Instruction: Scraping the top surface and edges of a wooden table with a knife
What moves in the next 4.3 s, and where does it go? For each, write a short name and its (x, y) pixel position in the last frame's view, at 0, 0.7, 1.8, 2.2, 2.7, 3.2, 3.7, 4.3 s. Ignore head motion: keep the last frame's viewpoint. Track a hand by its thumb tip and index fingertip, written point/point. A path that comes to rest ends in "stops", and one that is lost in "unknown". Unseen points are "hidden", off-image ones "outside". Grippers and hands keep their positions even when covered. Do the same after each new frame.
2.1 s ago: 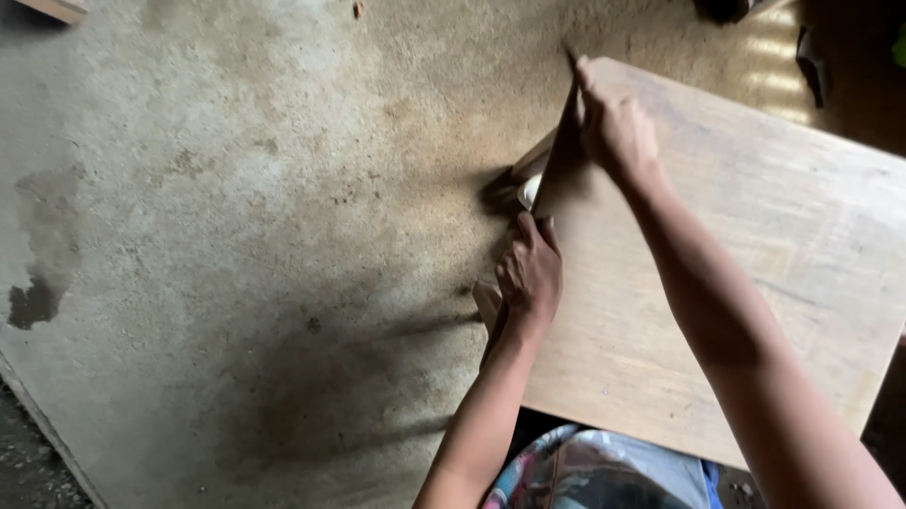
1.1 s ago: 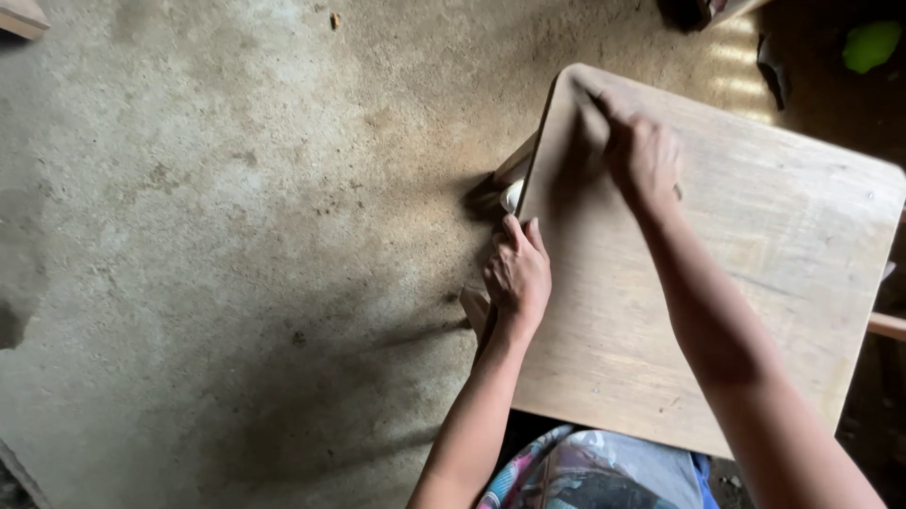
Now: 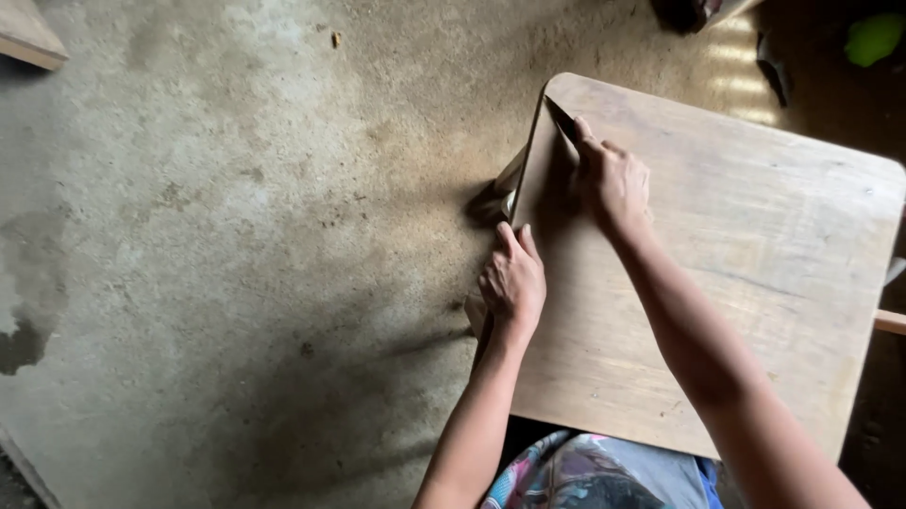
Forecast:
knife with a pointed dark blade: (572, 130) (556, 118) (573, 117) (599, 102) (596, 95) (625, 121) (602, 106) (590, 179)
right hand: (579, 143)/(581, 129) (566, 138)/(561, 121) (588, 135)/(571, 117) (613, 133)/(599, 99) (603, 136)/(604, 85) (605, 144)/(610, 115) (593, 144)/(594, 100) (592, 182)/(603, 156)

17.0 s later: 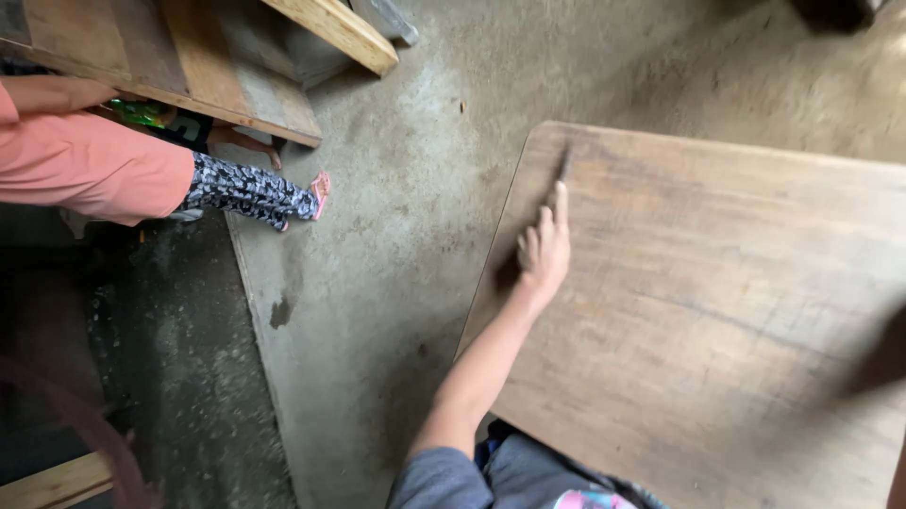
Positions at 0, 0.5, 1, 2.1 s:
knife with a pointed dark blade: (561, 175) (546, 189) (538, 179) (554, 195)
left hand: (553, 217)/(562, 187) (552, 231)/(545, 190) (547, 219)/(541, 186) (545, 234)/(542, 197)

